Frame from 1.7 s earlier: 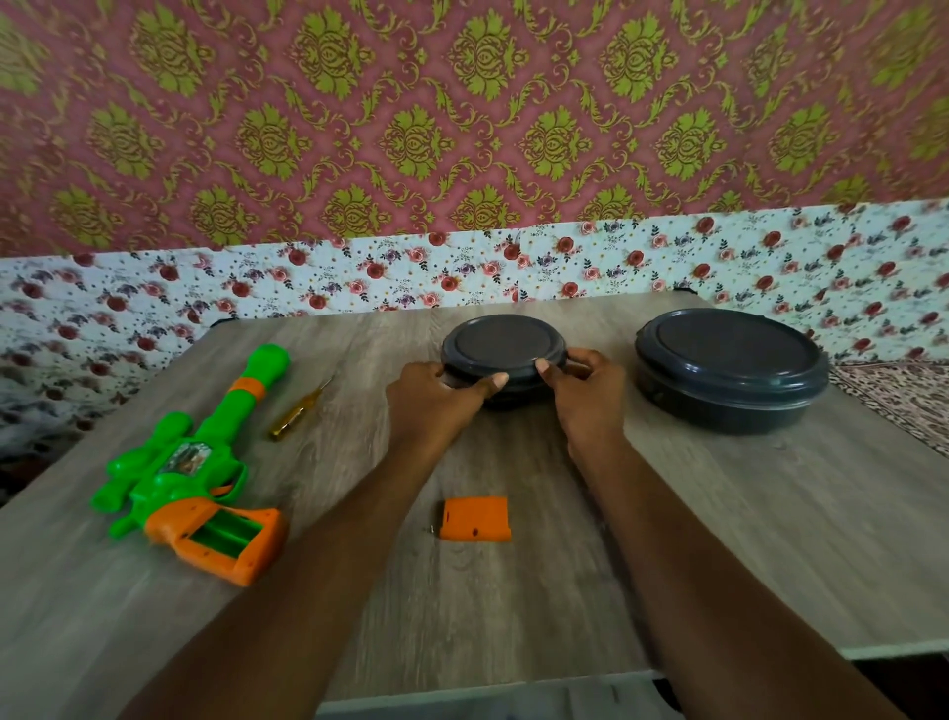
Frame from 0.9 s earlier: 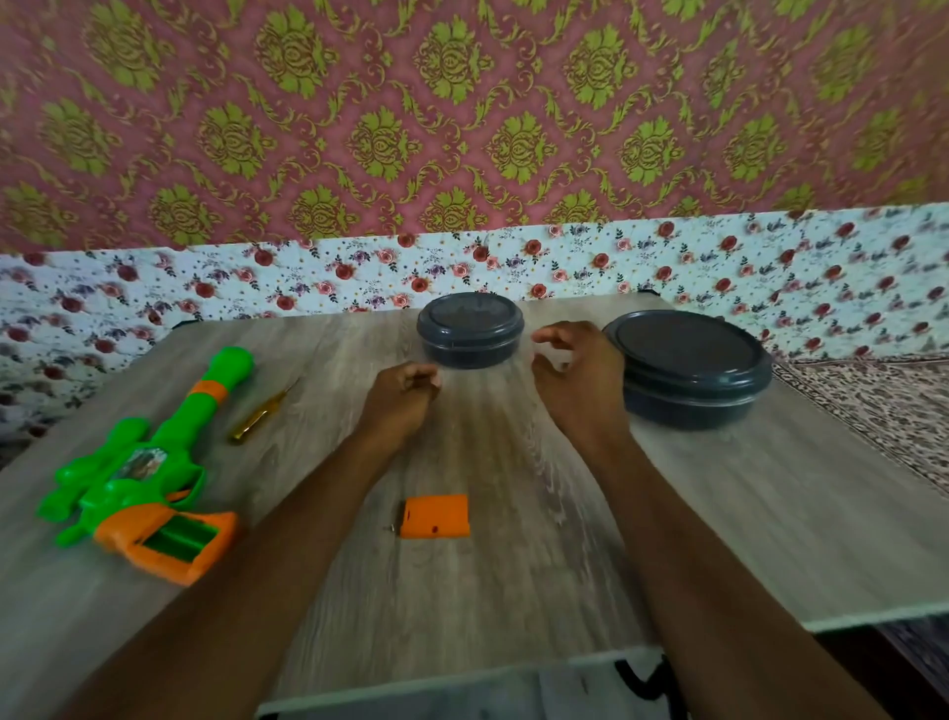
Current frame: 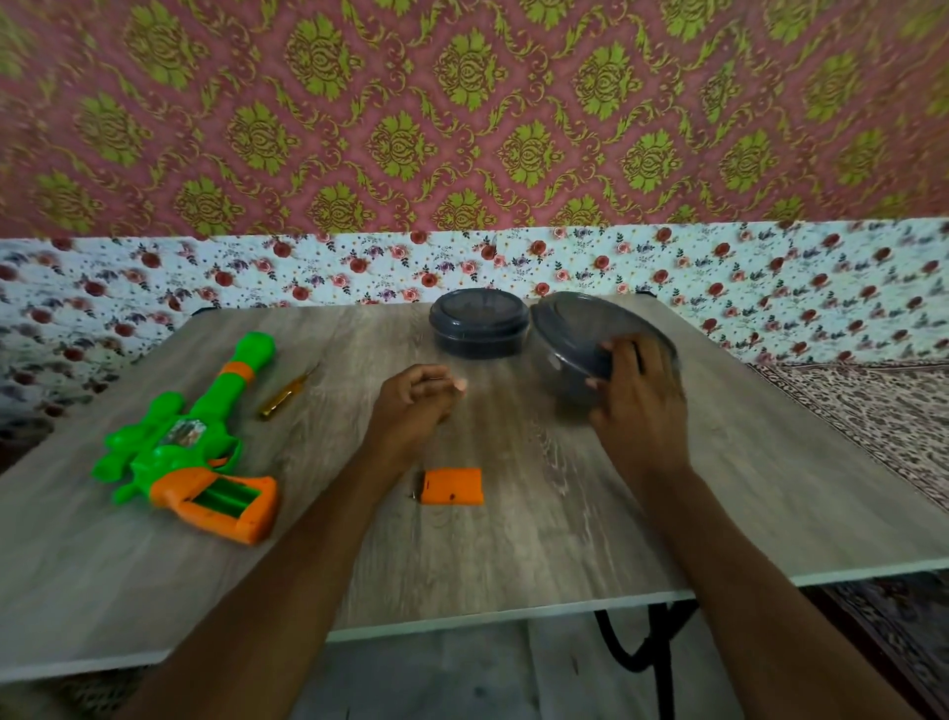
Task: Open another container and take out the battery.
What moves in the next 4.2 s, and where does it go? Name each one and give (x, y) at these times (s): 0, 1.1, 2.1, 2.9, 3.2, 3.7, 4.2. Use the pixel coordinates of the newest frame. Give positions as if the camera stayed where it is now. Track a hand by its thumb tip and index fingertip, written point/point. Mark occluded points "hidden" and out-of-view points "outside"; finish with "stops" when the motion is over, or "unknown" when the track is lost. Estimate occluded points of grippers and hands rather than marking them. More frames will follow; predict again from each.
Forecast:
large clear plastic container: (590, 365) (470, 387) (472, 380) (474, 391) (474, 390) (489, 383) (500, 387)
large dark round lid: (601, 331) (479, 343) (482, 341) (468, 353) (463, 355) (488, 332) (555, 318)
left hand: (463, 382)/(452, 371) (464, 380)/(459, 351) (472, 400)/(482, 384) (456, 396)/(472, 398) (455, 396)/(484, 387) (452, 403)/(482, 380) (448, 397)/(478, 380)
right hand: (603, 412)/(613, 356) (507, 399)/(508, 368) (493, 405)/(512, 371) (475, 408)/(490, 373) (477, 396)/(490, 370) (514, 344)/(530, 329) (606, 337)/(607, 319)

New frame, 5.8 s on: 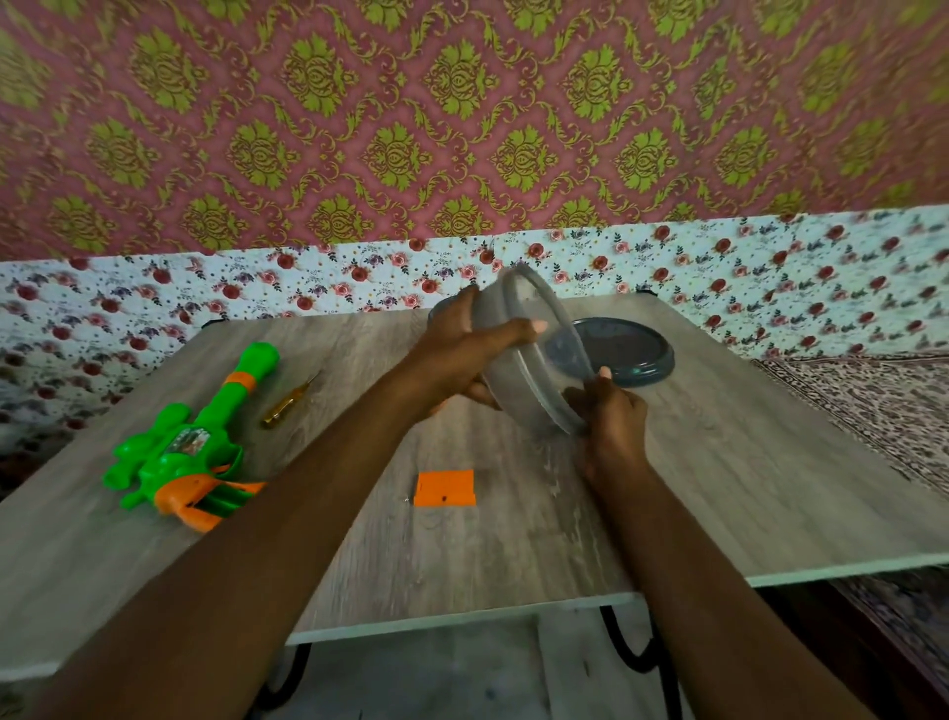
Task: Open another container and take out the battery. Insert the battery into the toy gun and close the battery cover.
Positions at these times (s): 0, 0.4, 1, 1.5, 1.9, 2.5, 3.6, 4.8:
large clear plastic container: (529, 352) (614, 342) (636, 338) (533, 346) (521, 382) (530, 407) (521, 407) (521, 407)
black and gold battery: hidden hidden hidden (611, 390) (646, 382) (633, 357) (322, 456) (264, 492)
black and gold battery: hidden hidden hidden hidden (652, 389) (641, 367) hidden hidden
left hand: (539, 325)/(507, 296) (653, 355)/(607, 245) (679, 351)/(617, 245) (538, 330)/(512, 315) (492, 362)/(480, 369) (476, 405)/(469, 414) (217, 459)/(216, 427) (235, 446)/(153, 462)
right hand: (594, 371)/(572, 383) (623, 377)/(589, 372) (596, 398)/(588, 394) (599, 413)/(606, 393) (650, 390)/(645, 378) (628, 351)/(626, 354) (314, 456)/(311, 445) (250, 485)/(260, 488)

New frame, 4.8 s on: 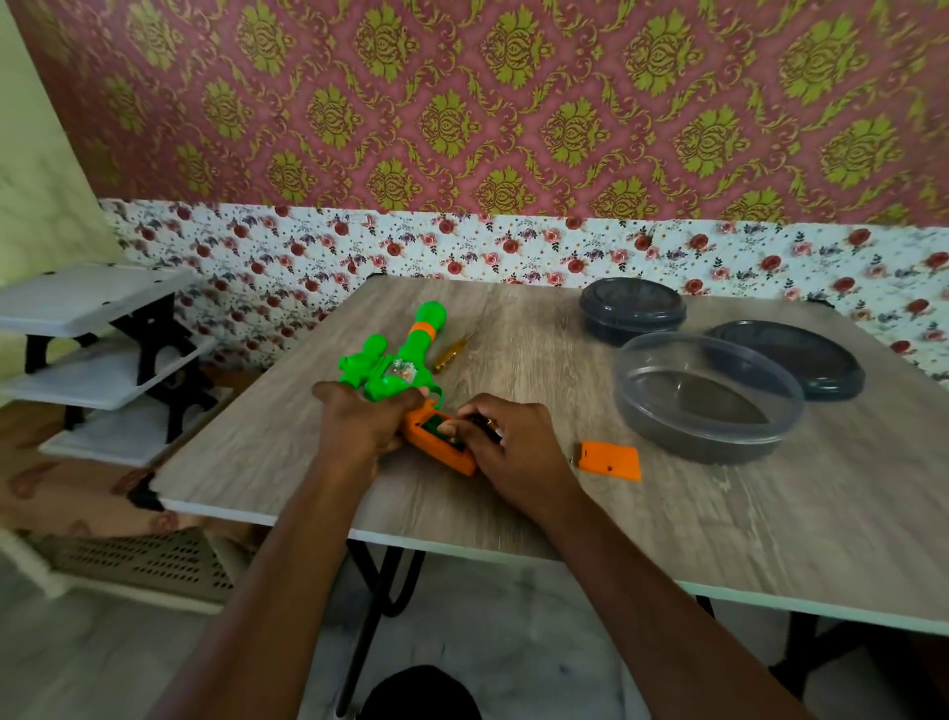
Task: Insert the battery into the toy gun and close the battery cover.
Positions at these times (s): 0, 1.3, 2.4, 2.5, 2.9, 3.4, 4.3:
black and gold battery: (457, 426) hidden (526, 395) (537, 400) (539, 408) (542, 418) (549, 400)
left hand: (429, 383)/(360, 384) (420, 387)/(415, 375) stops
right hand: (448, 418)/(452, 422) (439, 398)/(448, 376) (525, 378)/(512, 391) (535, 388)/(507, 391) (518, 396)/(514, 393) (520, 404)/(506, 390) (546, 404)/(536, 382)

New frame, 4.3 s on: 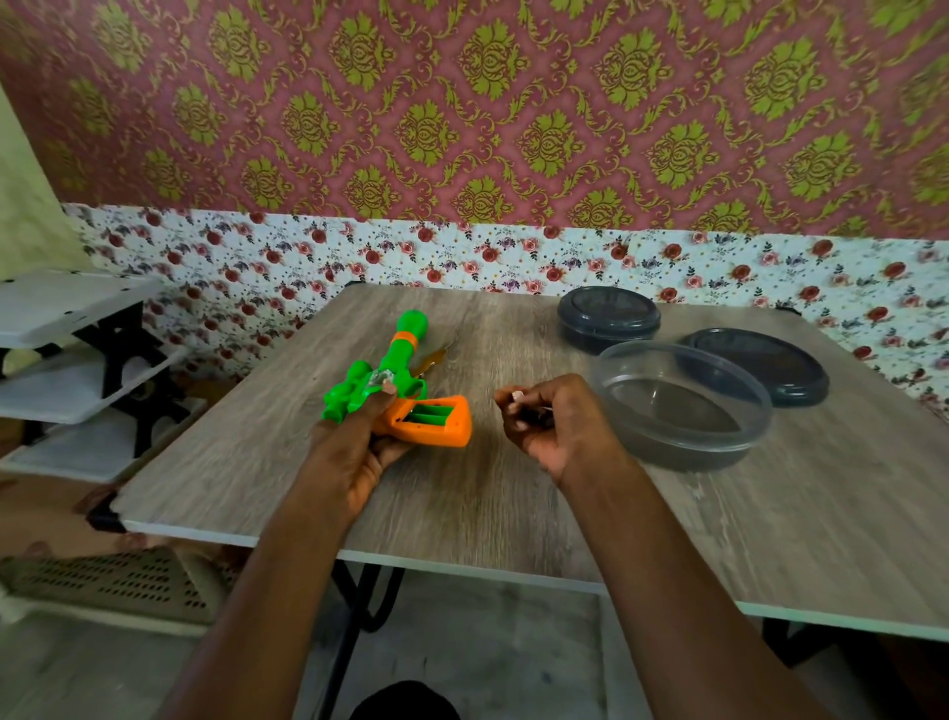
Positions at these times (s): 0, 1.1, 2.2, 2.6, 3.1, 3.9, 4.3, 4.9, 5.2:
black and gold battery: (526, 411) (430, 419) (440, 434) (436, 431) (439, 431) (441, 434) (448, 442) hidden hidden
black and gold battery: hidden hidden hidden (468, 409) hidden hidden (467, 377) (458, 425) (453, 432)
left hand: (396, 388)/(392, 382) (399, 390)/(399, 377) (408, 401)/(404, 381) (402, 397)/(391, 375) (406, 397)/(400, 384) (403, 394)/(387, 382) (412, 395)/(402, 384) (413, 399)/(409, 400) (414, 399)/(408, 399)
right hand: (523, 415)/(513, 393) (439, 412)/(446, 401) (457, 442)/(467, 437) (434, 439)/(452, 420) (435, 424)/(482, 413) (482, 379)/(466, 392) (467, 377)/(461, 354) (460, 426)/(446, 405) (453, 418)/(445, 406)

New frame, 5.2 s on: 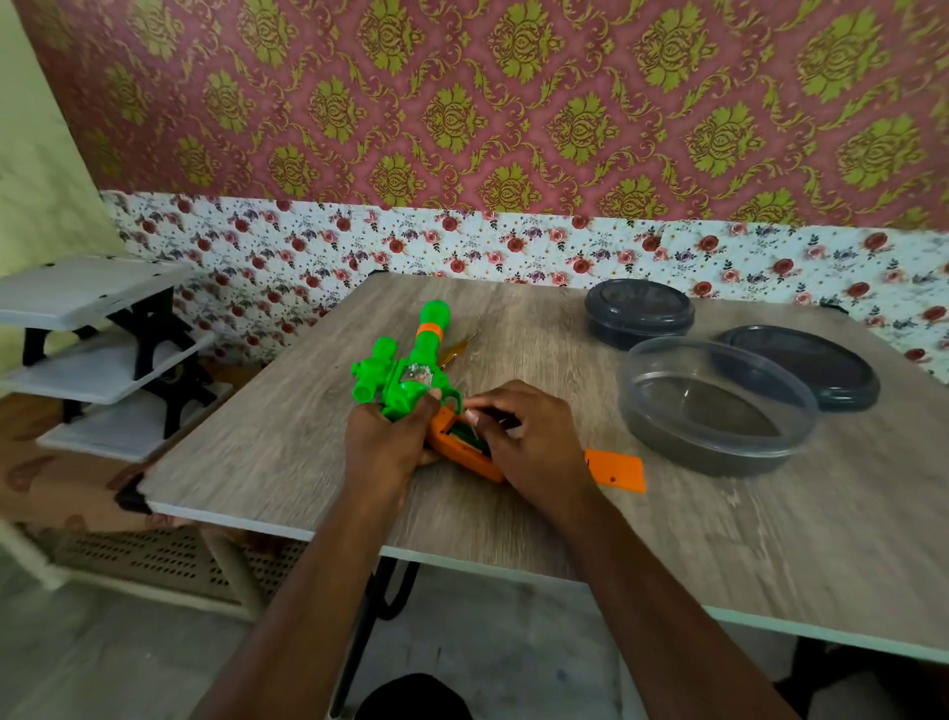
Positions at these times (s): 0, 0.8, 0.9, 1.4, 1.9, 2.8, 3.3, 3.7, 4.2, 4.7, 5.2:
orange battery cover: (617, 471) (617, 471) (617, 471) (617, 471) (611, 472) (577, 429) (482, 436) (485, 437) (458, 455) (462, 440) (475, 450)
right hand: (474, 412)/(466, 399) (480, 433)/(479, 436) (479, 434)/(475, 434) (476, 425)/(459, 412) (602, 458)/(586, 435) (575, 434)/(573, 408) (481, 445)/(486, 420) (475, 443)/(488, 423) (450, 463)/(461, 441) (469, 450)/(479, 442) (497, 421)/(502, 402)

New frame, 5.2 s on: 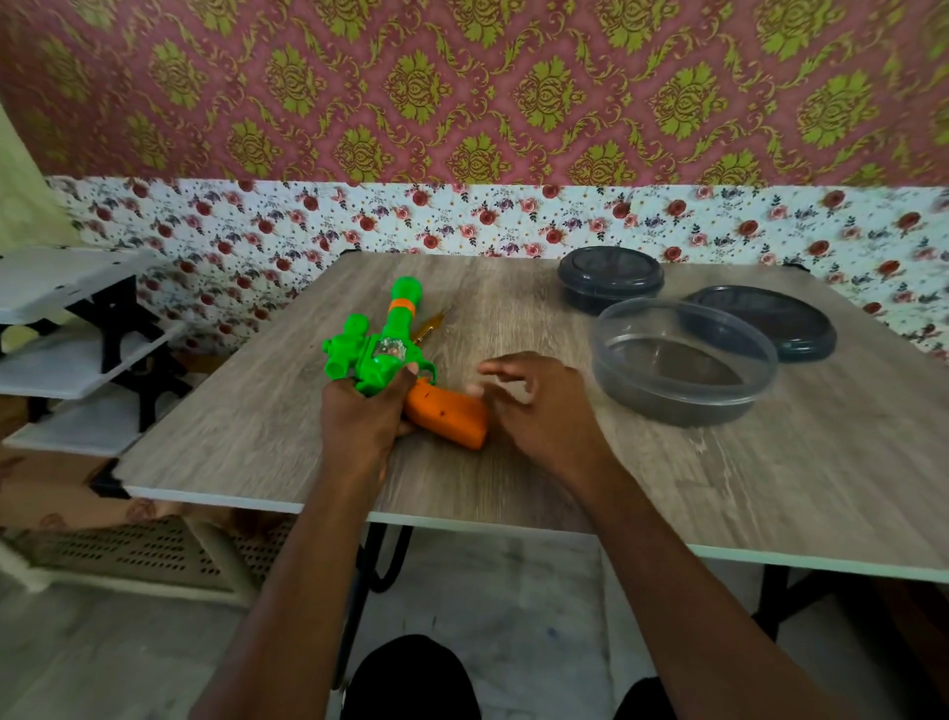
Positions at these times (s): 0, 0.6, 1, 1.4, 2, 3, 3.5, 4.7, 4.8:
green and orange toy gun: (390, 352) (390, 351) (389, 353) (391, 352) (388, 353) (387, 351) (389, 352) (361, 352) (361, 349)
orange battery cover: (452, 413) (453, 413) (453, 412) (453, 413) (440, 416) (440, 419) (446, 419) (432, 406) (432, 405)
tiny screw: hidden (543, 427) (517, 393) (453, 394) (436, 406) (431, 406) (434, 405) hidden hidden
left hand: (411, 362)/(401, 360) (409, 361)/(401, 364) (410, 363)/(401, 362) (410, 363)/(400, 358) (412, 363)/(402, 367) (412, 365)/(404, 363) (412, 364)/(402, 362) (383, 359)/(382, 372) (384, 356)/(383, 369)
right hand: (473, 385)/(477, 368) (543, 428)/(542, 418) (520, 391)/(520, 396) (457, 391)/(456, 388) (442, 406)/(442, 403) (431, 413)/(439, 406) (428, 414)/(447, 404) (442, 341)/(408, 322) (439, 344)/(408, 335)

